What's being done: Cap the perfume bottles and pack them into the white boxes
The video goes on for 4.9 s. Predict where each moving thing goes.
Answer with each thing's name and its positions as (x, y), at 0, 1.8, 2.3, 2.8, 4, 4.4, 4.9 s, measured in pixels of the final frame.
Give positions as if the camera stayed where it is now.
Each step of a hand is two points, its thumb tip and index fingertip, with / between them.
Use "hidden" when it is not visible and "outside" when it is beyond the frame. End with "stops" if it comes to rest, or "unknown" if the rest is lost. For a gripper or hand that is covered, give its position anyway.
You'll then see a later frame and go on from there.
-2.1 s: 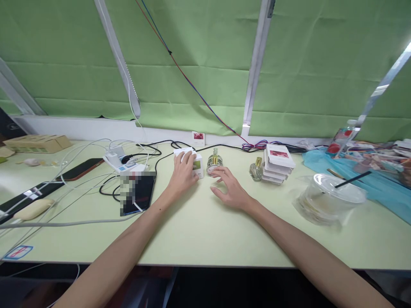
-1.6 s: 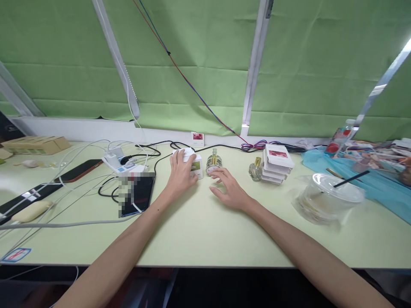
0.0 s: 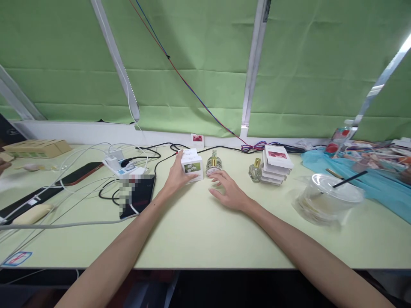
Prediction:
white box with red flower picture: (278, 157) hidden hidden (277, 157) (247, 157) (224, 164) (219, 167)
left hand: (197, 175)/(185, 151) (216, 191)/(218, 193) (217, 191)/(218, 193) (217, 192)/(218, 194) (217, 179)/(217, 182) (209, 165)/(214, 166) (210, 166)/(215, 167)

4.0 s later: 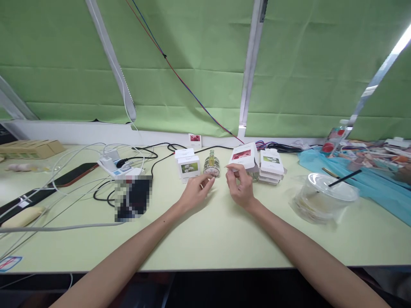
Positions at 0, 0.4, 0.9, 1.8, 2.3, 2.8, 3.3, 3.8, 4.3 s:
white box with red flower picture: (244, 157) (221, 164) (216, 167) (214, 164) (222, 168) (222, 170) stops
left hand: (214, 180)/(215, 183) (206, 166)/(211, 167) (208, 167)/(212, 168) (212, 172)/(199, 155) (204, 165)/(202, 163) (206, 167)/(203, 164) (205, 167)/(205, 158) (206, 168)/(205, 159) (209, 172)/(209, 165)
right hand: (230, 172)/(226, 169) (214, 189)/(207, 186) (210, 199)/(200, 199) (231, 171)/(232, 162) (242, 167)/(240, 161) (242, 168)/(240, 162) (241, 168)/(239, 163) (239, 170)/(237, 164) (236, 171)/(235, 166)

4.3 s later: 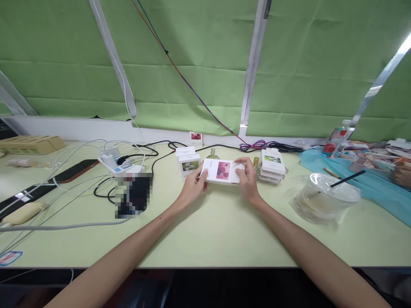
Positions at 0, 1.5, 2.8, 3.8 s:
white box with red flower picture: (222, 171) (219, 181) (219, 176) (225, 178)
left hand: (209, 170)/(210, 163) (213, 181)/(216, 175) (216, 180)/(219, 174) (227, 201)/(217, 169)
right hand: (237, 170)/(236, 165) (228, 172)/(223, 161) (229, 170)/(224, 167) (238, 170)/(232, 172)

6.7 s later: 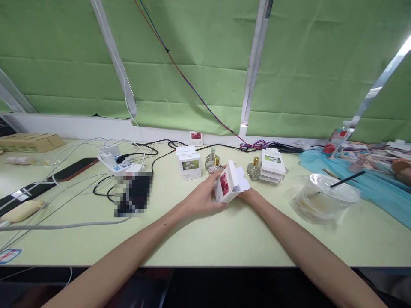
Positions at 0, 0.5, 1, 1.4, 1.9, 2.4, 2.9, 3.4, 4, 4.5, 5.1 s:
white box with red flower picture: (230, 183) (230, 183) (221, 174) (220, 171) (210, 165) (211, 166) (214, 168) (217, 170) (218, 171) (219, 172) (220, 174)
glass perfume bottle with pink label and gold top: (216, 167) hidden hidden hidden (224, 171) (227, 171) (228, 174) (230, 175) (241, 162) stops
left hand: (228, 205)/(226, 172) (229, 204)/(225, 175) (220, 192)/(216, 167) (219, 189)/(213, 165) (218, 181)/(204, 162) (218, 183)/(205, 164) (219, 185)/(207, 164) (218, 188)/(210, 167) (219, 191)/(211, 170) (218, 192)/(212, 169) (218, 195)/(214, 170)

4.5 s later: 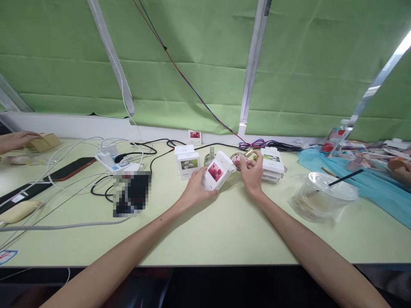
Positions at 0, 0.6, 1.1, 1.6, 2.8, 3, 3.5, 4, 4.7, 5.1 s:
right hand: (242, 157)/(252, 150) (241, 156)/(250, 149) (237, 158)/(245, 152) (236, 158)/(243, 153) (234, 162)/(239, 159) (233, 163)/(238, 158) (233, 164)/(234, 160) (234, 163)/(236, 159) (236, 161)/(238, 162) (237, 161)/(238, 162)

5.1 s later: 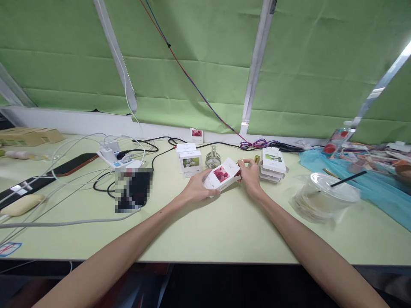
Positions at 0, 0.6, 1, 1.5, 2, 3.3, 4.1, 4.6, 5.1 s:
right hand: (238, 160)/(240, 161) (238, 161)/(240, 162) (237, 164)/(238, 164) (237, 164)/(237, 165) (237, 164)/(237, 165) (236, 166)/(236, 167) stops

